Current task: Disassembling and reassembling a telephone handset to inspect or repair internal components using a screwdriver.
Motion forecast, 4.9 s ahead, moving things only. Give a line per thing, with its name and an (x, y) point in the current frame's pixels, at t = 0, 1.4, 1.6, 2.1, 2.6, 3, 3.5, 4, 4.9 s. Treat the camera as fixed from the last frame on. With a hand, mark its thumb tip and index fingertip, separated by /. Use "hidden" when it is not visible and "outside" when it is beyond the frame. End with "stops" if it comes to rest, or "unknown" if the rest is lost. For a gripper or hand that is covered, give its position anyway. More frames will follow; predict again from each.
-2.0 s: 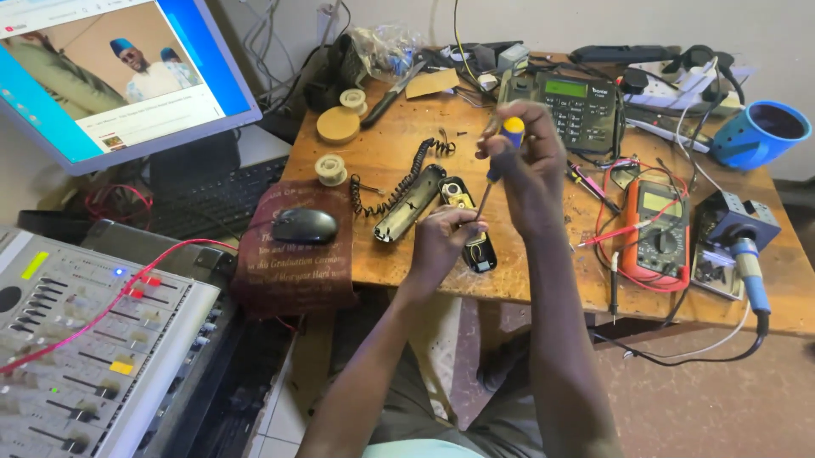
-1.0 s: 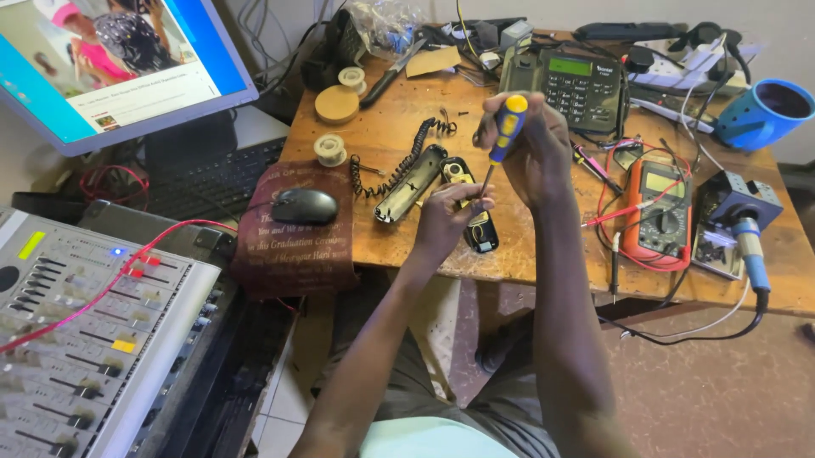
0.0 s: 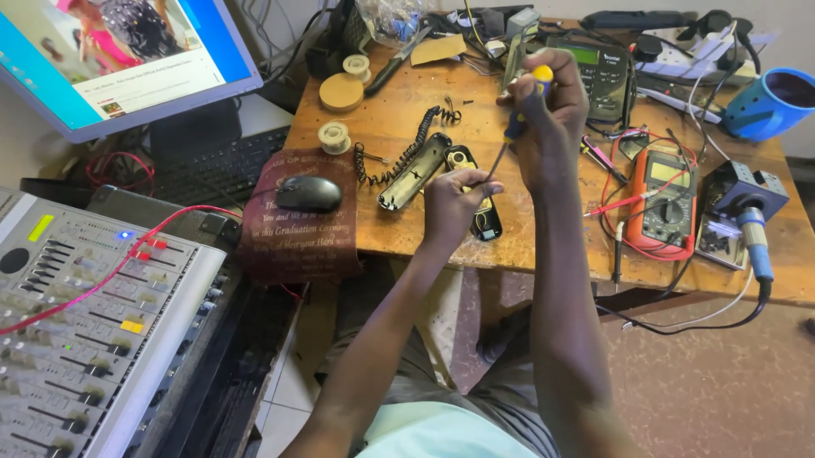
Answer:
blue and yellow screwdriver: (517, 125) (431, 153) (411, 152) (403, 149) (411, 133) (497, 85) (491, 90) (490, 83) (486, 92)
left hand: (504, 187)/(496, 179) (491, 187)/(482, 185) (487, 182)/(477, 180) (482, 172)/(470, 174) (475, 172)/(466, 170) (485, 147)/(487, 151) (483, 155)/(481, 153) (485, 157)/(484, 153) (490, 152)/(474, 154)
right hand: (520, 77)/(528, 67) (512, 104)/(500, 96) (508, 152)/(504, 141) (497, 187)/(497, 179) (561, 180)/(558, 171) (476, 92)/(481, 84) (468, 95)/(474, 80) (473, 81)/(494, 76) (498, 65)/(495, 29)

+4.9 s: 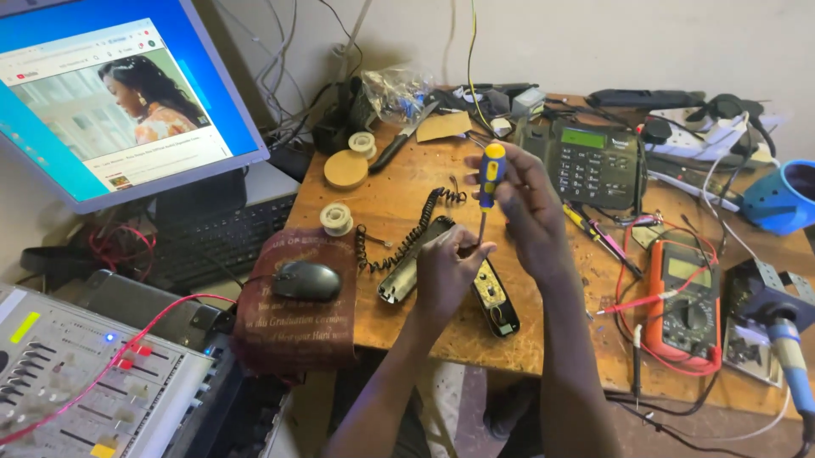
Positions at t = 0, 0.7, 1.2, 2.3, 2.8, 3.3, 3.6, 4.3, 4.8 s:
blue and yellow screwdriver: (488, 197) (505, 200) (509, 196) (500, 196) (507, 195) (507, 192) (525, 194) (577, 234) (631, 293)
left hand: (493, 247)/(476, 248) (495, 246)/(491, 244) (493, 241)/(500, 233) (496, 248)/(485, 245) (499, 248)/(490, 242) (499, 248)/(485, 245) (480, 266)/(478, 251) (488, 259)/(470, 254) (580, 275)/(577, 263)
right hand: (499, 188)/(496, 146) (479, 188)/(500, 153) (487, 186)/(489, 157) (471, 192)/(490, 152) (479, 186)/(504, 137) (482, 188)/(504, 137) (504, 176)/(521, 136) (571, 205)/(579, 183) (643, 256)/(657, 250)

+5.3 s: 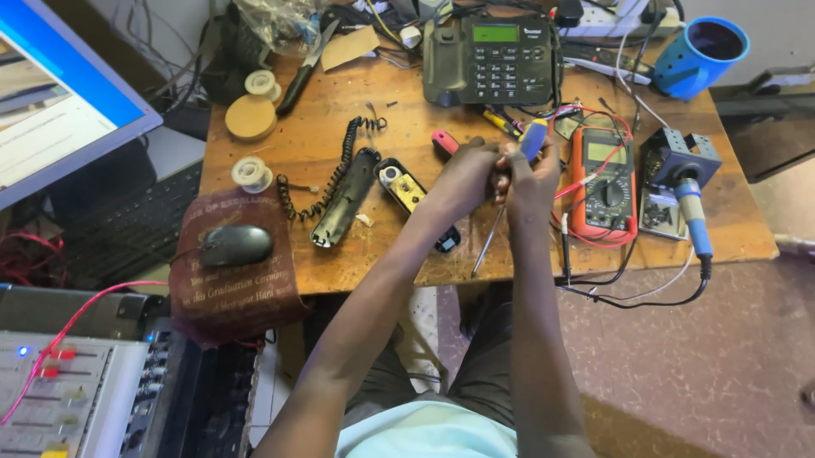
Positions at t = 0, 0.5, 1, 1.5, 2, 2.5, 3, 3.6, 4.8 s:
blue and yellow screwdriver: (514, 174) (452, 198) (455, 206) (460, 211) (460, 212) (469, 207) (458, 194) (446, 205) (488, 196)
yellow metal plate with holes: (409, 193) (403, 202) (405, 202) (405, 195) (387, 182) (388, 174) (404, 188) (396, 203) (452, 180)
left hand: (499, 175)/(503, 171) (411, 204)/(399, 175) (427, 228)/(395, 169) (429, 223)/(395, 165) (380, 182)/(392, 153) (339, 169)/(404, 166) (362, 177)/(413, 171) (396, 203)/(405, 188) (347, 213)/(344, 192)
right hand: (510, 144)/(525, 137) (433, 203)/(433, 186) (431, 204)/(430, 198) (437, 206)/(434, 202) (433, 205)/(432, 201) (439, 199)/(441, 195) (403, 199)/(430, 174) (415, 210)/(420, 197) (464, 201)/(489, 202)

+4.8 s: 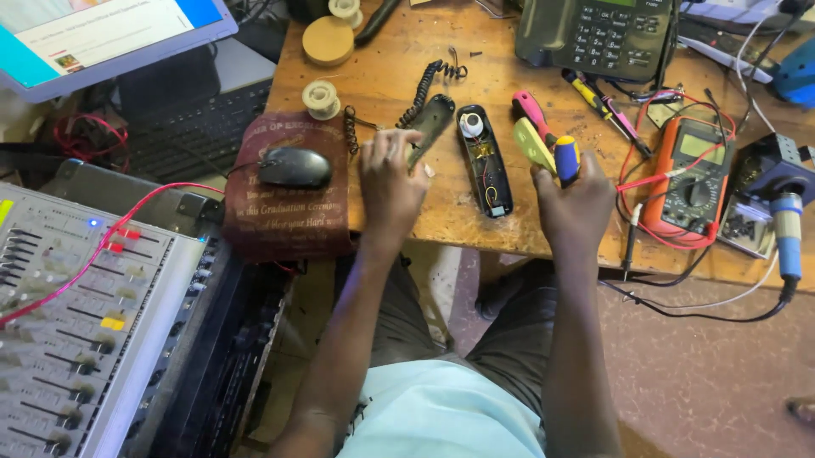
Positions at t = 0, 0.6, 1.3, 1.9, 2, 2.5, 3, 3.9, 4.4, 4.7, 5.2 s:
blue and yellow screwdriver: (568, 172) (478, 134) (431, 165) (532, 136) (524, 138) (516, 138) (513, 145) (504, 144) stops
yellow metal plate with holes: (535, 146) (434, 125) (384, 121) stops
black handset back cover: (423, 132) (400, 116) (404, 109) (408, 109) (407, 110) (404, 118) stops
small round earpiece speaker: (471, 125) (471, 125) (471, 125) (471, 125) (471, 125) (471, 125) (471, 125) (472, 122) (465, 122) (461, 123) (455, 126)
left hand: (413, 162)/(416, 139) (393, 154)/(391, 131) (387, 122)/(370, 90) (387, 124)/(381, 107) (387, 126)/(382, 110) (452, 145)/(458, 135) (474, 150)/(473, 145) (477, 176)/(462, 150) (463, 175)/(454, 153) (449, 142)/(448, 123) (456, 136)/(460, 115)
right hand: (539, 173)/(565, 178) (442, 138)/(458, 119) (407, 159)/(423, 160) (523, 124)/(529, 121) (509, 132)/(523, 123) (499, 139)/(514, 120) (504, 147)/(516, 129) (501, 185)/(500, 174) (488, 177)/(488, 169) (483, 169)/(481, 155) (484, 177)/(491, 155)

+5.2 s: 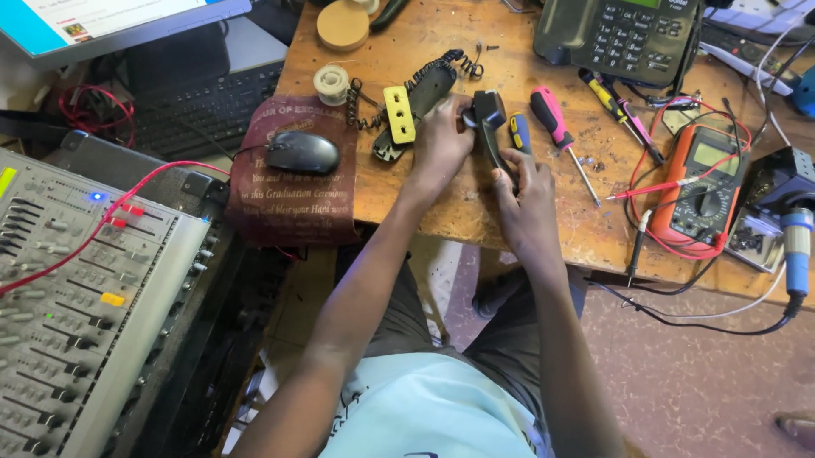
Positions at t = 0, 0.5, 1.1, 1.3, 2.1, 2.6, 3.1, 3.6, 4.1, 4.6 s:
black handset front shell: (493, 140) (496, 141) (495, 139) (497, 137) (499, 146) (494, 141) (489, 143) (490, 149) (488, 146) (481, 161)
small round earpiece speaker: (469, 118) (474, 120) (474, 122) (474, 122) (480, 127) (478, 126) (466, 130) (469, 137) (465, 135) (455, 142)
left hand: (470, 129)/(475, 107) (474, 134)/(472, 89) (475, 135)/(476, 104) (475, 135)/(477, 106) (481, 141)/(486, 109) (475, 140)/(482, 114) (464, 146)/(469, 115) (466, 149)/(471, 124) (463, 145)/(467, 120) (460, 158)/(460, 128)
right hand: (496, 172)/(505, 150) (497, 174)/(503, 154) (495, 172)/(507, 149) (494, 174)/(508, 153) (481, 177)/(504, 145) (491, 171)/(494, 139) (473, 172)/(478, 146) (484, 175)/(493, 147) (485, 175)/(487, 146) (475, 194)/(488, 158)

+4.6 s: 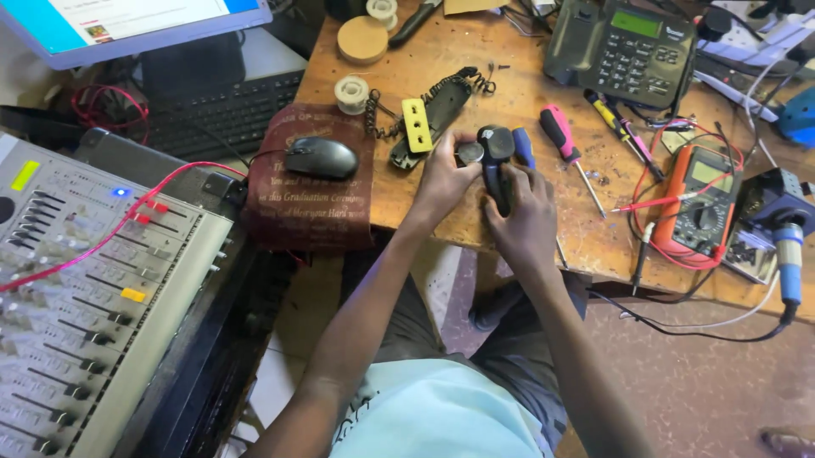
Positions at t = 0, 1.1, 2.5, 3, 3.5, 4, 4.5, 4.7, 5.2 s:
black handset front shell: (498, 170) (516, 150) (504, 150) (505, 151) (510, 155) (514, 158) stops
small round earpiece speaker: (470, 153) hidden hidden (484, 166) stops
left hand: (476, 167)/(476, 139) (493, 162)/(497, 153) (486, 164)/(488, 159) (484, 163)/(479, 158) (491, 183)/(488, 154) (480, 171)/(481, 157) (480, 173)/(483, 160) stops
right hand: (489, 203)/(504, 168) (505, 182)/(521, 153) (492, 182)/(508, 154) (491, 183)/(506, 157) (496, 185)/(512, 159) (499, 189)/(519, 159) stops

